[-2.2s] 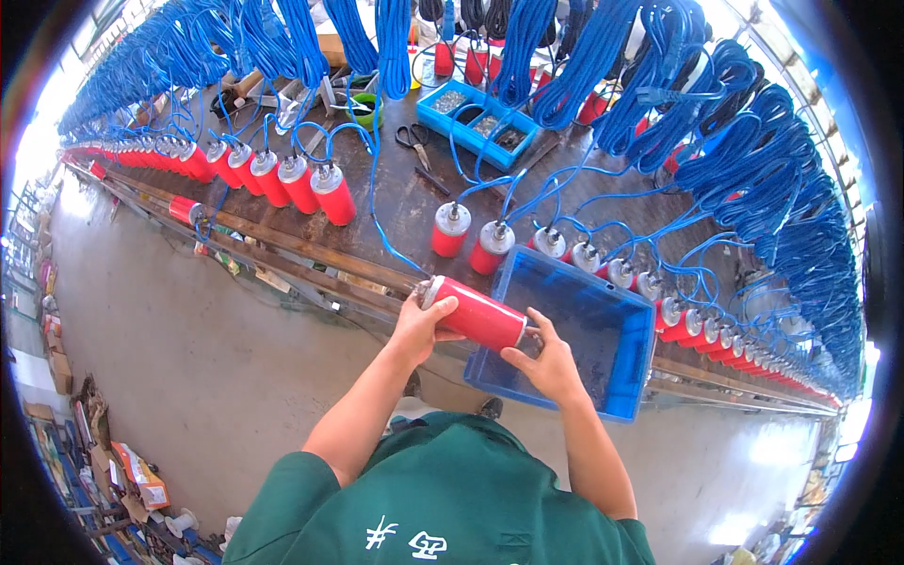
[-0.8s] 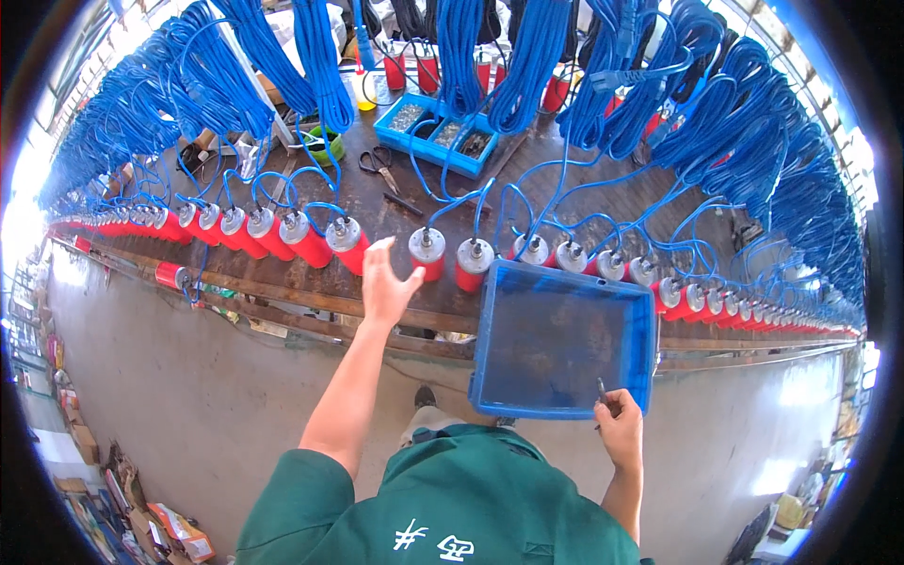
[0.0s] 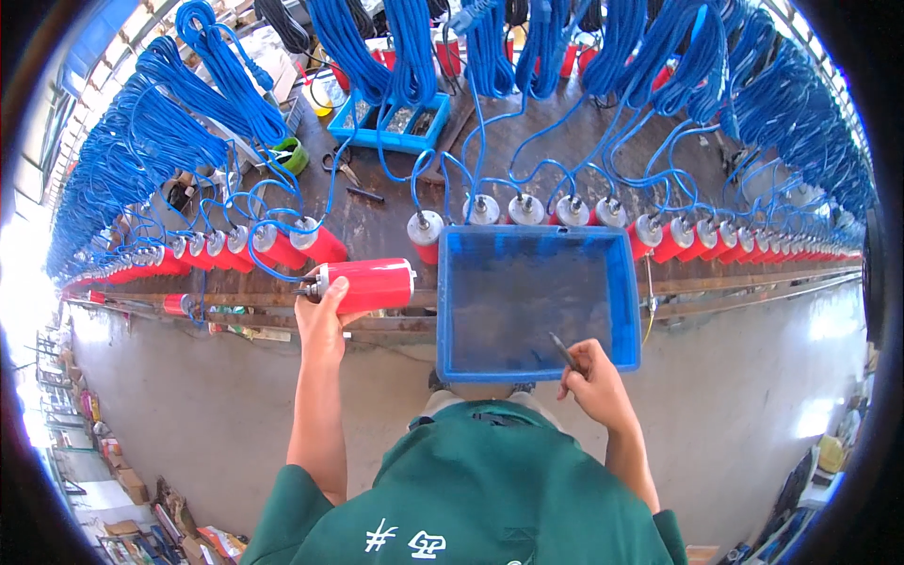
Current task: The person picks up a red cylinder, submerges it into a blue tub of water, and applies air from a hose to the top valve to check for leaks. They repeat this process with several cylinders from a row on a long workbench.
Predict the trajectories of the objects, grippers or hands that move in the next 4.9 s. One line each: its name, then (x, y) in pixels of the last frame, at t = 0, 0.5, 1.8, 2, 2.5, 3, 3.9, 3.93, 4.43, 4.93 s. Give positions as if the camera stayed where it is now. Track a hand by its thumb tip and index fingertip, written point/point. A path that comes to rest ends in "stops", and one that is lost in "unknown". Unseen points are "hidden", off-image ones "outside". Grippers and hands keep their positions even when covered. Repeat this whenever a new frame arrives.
red cylinder with blue cable: (364, 285) (415, 316) (421, 319) stops
metal T-handle valve stem: (565, 353) (534, 346) (497, 301) stops
left hand: (342, 275)/(340, 266) (378, 298)/(396, 297) (387, 301)/(406, 297) stops
right hand: (572, 373)/(570, 355) (548, 355)/(543, 342) (518, 290)/(520, 314) (523, 289)/(524, 321) (521, 291)/(521, 312) (513, 321)/(513, 293) (509, 299)/(507, 300) (509, 306)/(510, 300) (510, 321)/(513, 289) (512, 323)/(515, 299)

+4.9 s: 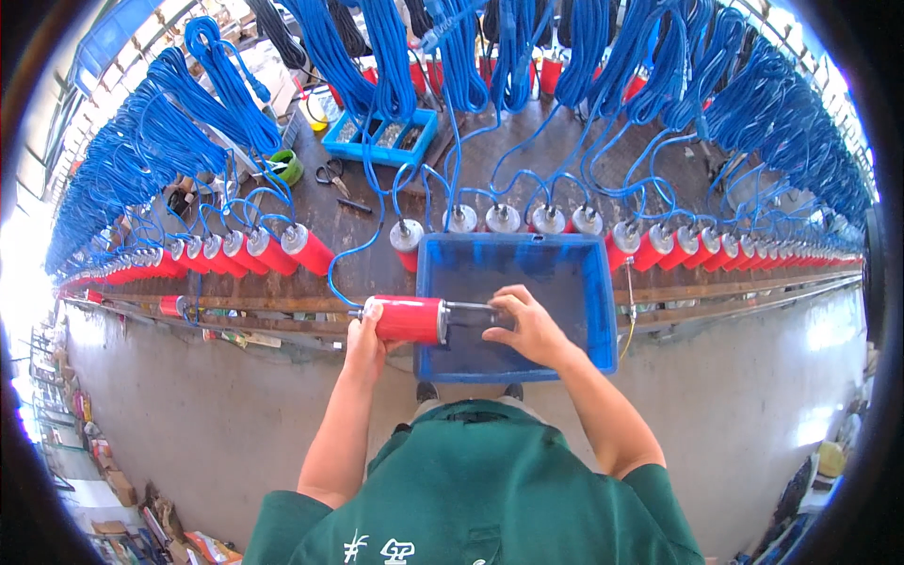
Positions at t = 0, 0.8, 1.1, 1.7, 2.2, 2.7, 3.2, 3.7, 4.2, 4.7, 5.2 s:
red cylinder with blue cable: (407, 319) (405, 319) (399, 320) (398, 319) (402, 319) (405, 317) (407, 314) (411, 314) (488, 297) (474, 306) (485, 308)
metal T-handle valve stem: (476, 307) (471, 310) (473, 308) (470, 300) (472, 300) (472, 290) (474, 291) (477, 290) (510, 294) (534, 297) (541, 299)
metal air chuck with yellow hose: (630, 287) (630, 287) (630, 287) (630, 279) (612, 329) (524, 324) (521, 320) (622, 289) (652, 294) (633, 279) (630, 280)
left hand: (376, 300)/(392, 301) (372, 306)/(390, 302) (367, 307)/(384, 302) (358, 308)/(375, 303) (364, 306)/(385, 303) (363, 305)/(386, 304) (371, 303)/(390, 301) (381, 304)/(387, 303) (477, 283)/(463, 279) (454, 314)/(448, 307) (465, 344)/(460, 327)
right hand: (488, 326)/(492, 304) (484, 295)/(484, 319) (514, 292)/(517, 299) (623, 285)/(627, 285) (604, 291)/(602, 295) (513, 282)/(505, 284) (510, 276)/(505, 282) (614, 267)/(614, 246) (645, 297)/(646, 307) (630, 291)/(632, 281) (627, 305)/(633, 284)

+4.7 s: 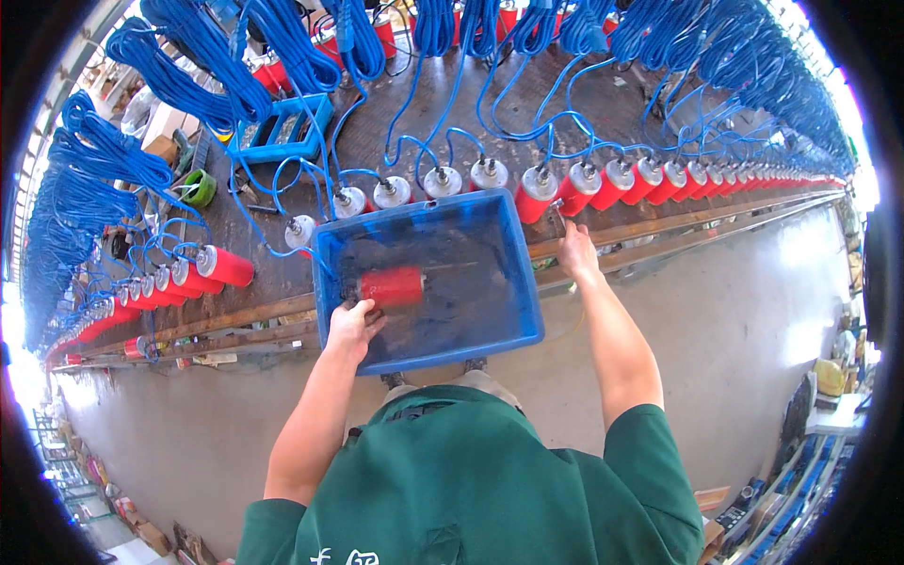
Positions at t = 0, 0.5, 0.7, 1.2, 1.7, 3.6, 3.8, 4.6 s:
left hand: (372, 299)/(369, 292) (381, 331)/(376, 313) (384, 342)/(381, 332) stops
right hand: (565, 238)/(567, 226) (564, 253)/(568, 230) (552, 264)/(558, 254) (536, 285)/(542, 263) stops

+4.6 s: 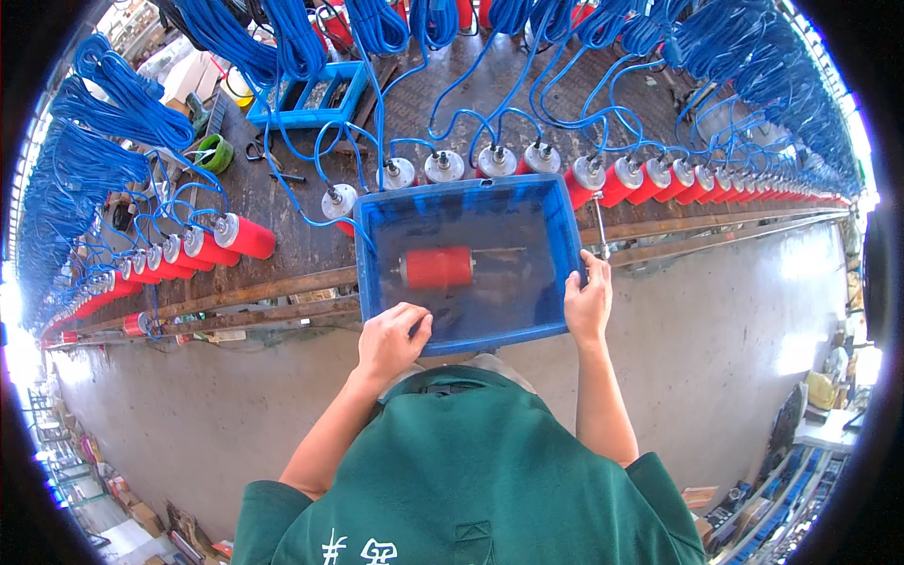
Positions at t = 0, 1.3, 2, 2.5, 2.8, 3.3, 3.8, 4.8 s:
red cylinder with blue cable: (438, 268) (424, 257) (366, 296) (372, 294) (382, 297) (389, 296) (389, 295) (378, 300)
metal T-handle valve stem: (500, 250) (495, 253) (429, 279) (437, 272) (443, 271) (455, 270) (441, 273) (424, 277)
left hand: (429, 318)/(426, 312) (398, 282)/(437, 229) (361, 322)/(385, 266) (368, 320)/(387, 262) (375, 319)/(395, 263) (381, 317)/(402, 260) (381, 318)/(406, 261) (374, 320)/(396, 265)
right hand: (577, 273)/(585, 251) (560, 269)/(570, 248) (444, 290)/(433, 268) (454, 278)/(462, 261) (461, 271)/(456, 273) (467, 279)/(455, 248) (450, 278)/(456, 276) (432, 286)/(451, 275)

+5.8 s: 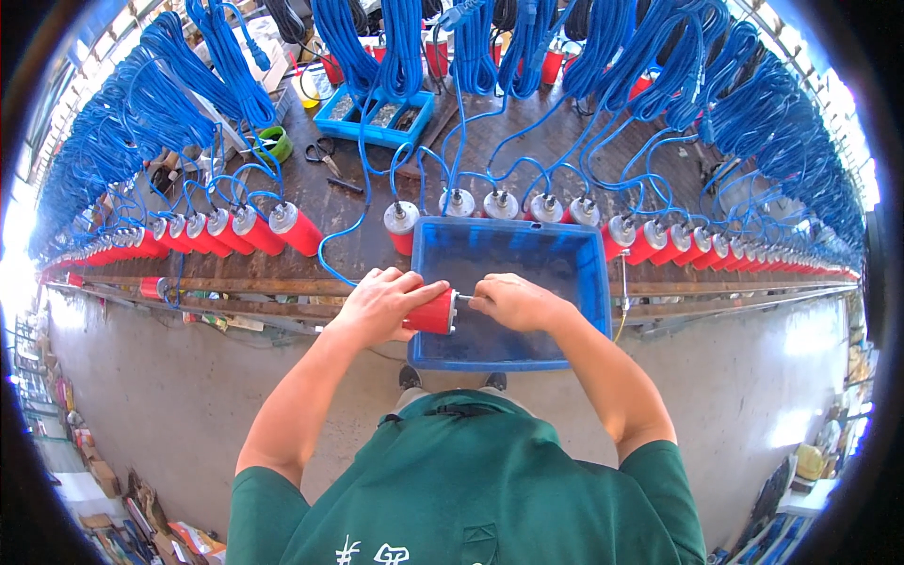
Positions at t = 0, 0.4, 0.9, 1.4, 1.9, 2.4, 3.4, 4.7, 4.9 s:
red cylinder with blue cable: (422, 308) (422, 307) (412, 304) (354, 259) (344, 231) stops
red cylinder with blue cable: (403, 226) (403, 226) (403, 226) (403, 226) (403, 226) (403, 226) (364, 253) (398, 306) (396, 305)
metal T-handle valve stem: (470, 298) (480, 288) (463, 301) (507, 306) (567, 341) (567, 348) (540, 340) (465, 326) (464, 324)
left hand: (413, 333)/(445, 283) (412, 332)/(443, 282) (380, 311)/(361, 297) (353, 249)/(335, 243) (360, 230)/(332, 211) (377, 254)/(353, 227) (355, 257)/(329, 231) (359, 285)/(383, 285) (357, 285)/(381, 287)
right hand: (473, 309)/(482, 298) (458, 302)/(471, 296) (435, 324)/(445, 289) (490, 314)/(499, 290) (543, 336)/(550, 326) (554, 345)/(563, 330) (534, 350)/(538, 331) (475, 334)/(474, 323) (480, 333)/(473, 317)

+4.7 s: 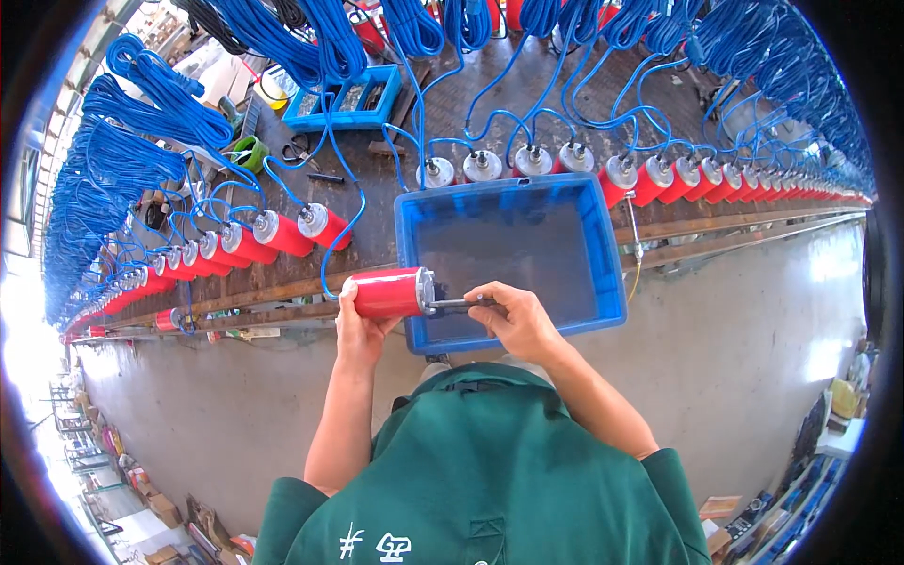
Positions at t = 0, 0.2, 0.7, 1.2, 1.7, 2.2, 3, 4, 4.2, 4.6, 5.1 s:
right hand: (474, 311)/(471, 298) (479, 309)/(469, 293) (492, 290)/(491, 301) (495, 279)/(501, 312) (495, 280)/(499, 304) (486, 280)/(475, 280) (482, 278)/(495, 299) (481, 270)/(493, 306) (477, 302)/(484, 275) (472, 281)/(485, 293) (627, 214)/(631, 211)

